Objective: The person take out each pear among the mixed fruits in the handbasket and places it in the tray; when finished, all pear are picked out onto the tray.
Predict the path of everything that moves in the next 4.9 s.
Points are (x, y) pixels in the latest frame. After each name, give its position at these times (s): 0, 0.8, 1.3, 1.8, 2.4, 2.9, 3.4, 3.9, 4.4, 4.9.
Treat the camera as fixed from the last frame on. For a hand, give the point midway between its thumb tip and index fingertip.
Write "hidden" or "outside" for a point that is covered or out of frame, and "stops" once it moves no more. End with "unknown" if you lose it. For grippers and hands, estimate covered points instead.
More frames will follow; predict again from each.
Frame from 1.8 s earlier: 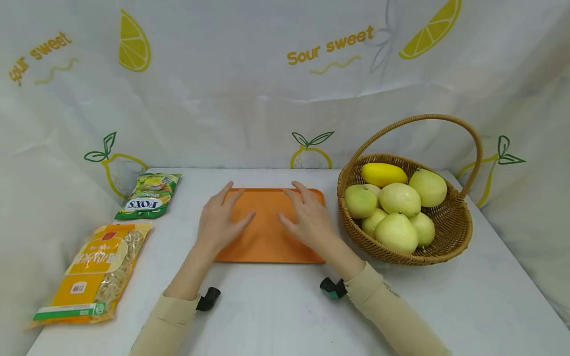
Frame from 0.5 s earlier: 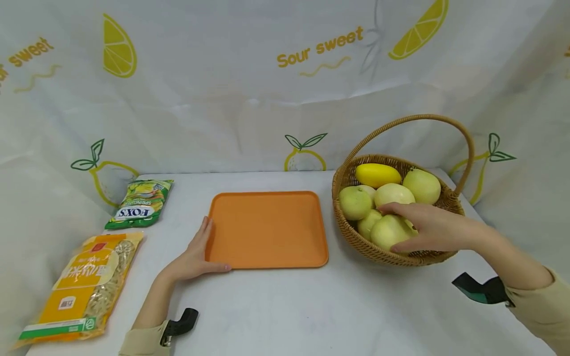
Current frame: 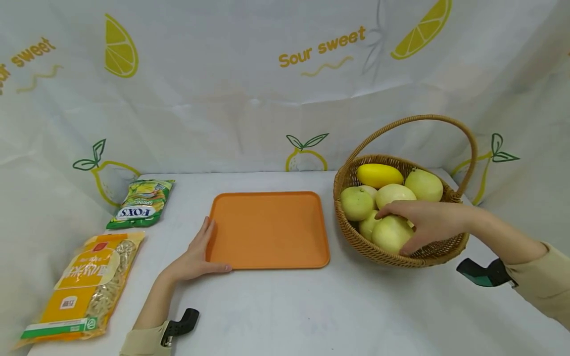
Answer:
pale yellow-green pear: (393, 234) (390, 230) (383, 222) (375, 211) (356, 209) (330, 213) (307, 216) (287, 217) (272, 216) (259, 212)
right hand: (395, 236) (391, 233) (385, 218) (381, 205) (362, 202) (335, 209) (311, 217) (290, 217) (275, 216) (261, 209)

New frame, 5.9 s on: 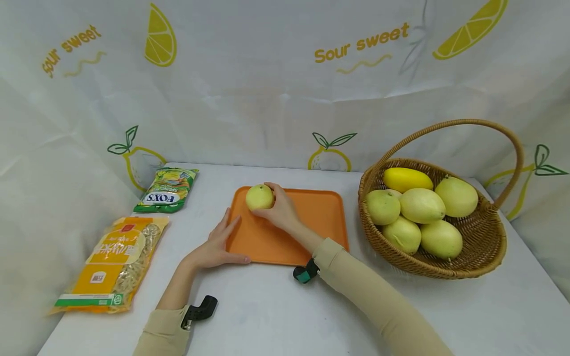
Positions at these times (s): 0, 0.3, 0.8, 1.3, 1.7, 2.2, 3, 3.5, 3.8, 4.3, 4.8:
right hand: (265, 197) (262, 193) (257, 190) (259, 191) (262, 192) (268, 191) (284, 206) (305, 220) (326, 228) (369, 222) (395, 200)

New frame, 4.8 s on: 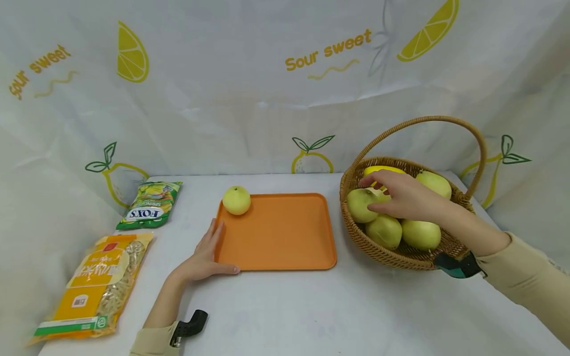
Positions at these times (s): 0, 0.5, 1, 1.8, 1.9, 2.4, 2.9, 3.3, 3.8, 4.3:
pale yellow-green pear: (363, 206) (362, 205) (362, 205) (372, 201) (374, 201) (379, 206) (373, 209) (356, 210) (331, 208) (310, 212)
right hand: (372, 198) (365, 202) (364, 207) (374, 202) (377, 200) (384, 202) (380, 203) (358, 207) (337, 206) (316, 211)

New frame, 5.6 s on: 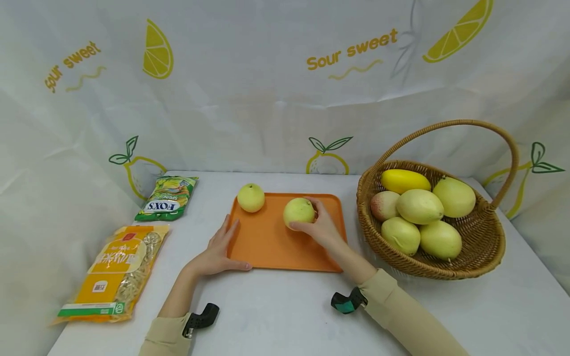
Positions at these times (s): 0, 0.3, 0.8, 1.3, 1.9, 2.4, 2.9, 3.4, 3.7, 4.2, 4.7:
pale yellow-green pear: (299, 214) (296, 210) (292, 205) (288, 201) stops
right hand: (303, 211) (300, 207) (297, 201) (293, 198) (290, 197) (293, 200) (294, 199) (304, 206) (308, 215) (314, 229) (338, 231)

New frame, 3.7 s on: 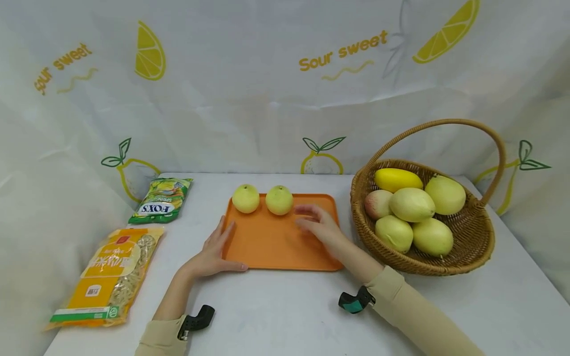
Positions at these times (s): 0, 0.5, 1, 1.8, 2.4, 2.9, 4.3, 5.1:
pale yellow-green pear: (412, 205) (412, 205) (412, 205) (412, 205) (412, 205) (411, 206) (407, 204) (389, 213)
right hand: (302, 215) (308, 229) (332, 230) (389, 224) (406, 208) (413, 205) (407, 202) (389, 207)

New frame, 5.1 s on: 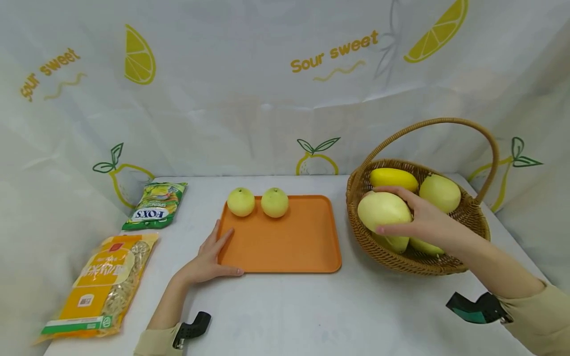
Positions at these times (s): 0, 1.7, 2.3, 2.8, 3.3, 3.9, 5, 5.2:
pale yellow-green pear: (385, 214) (313, 230) (308, 221) (308, 212) (310, 207) stops
right hand: (384, 208) (316, 226) (312, 219) (315, 208) (316, 203) stops

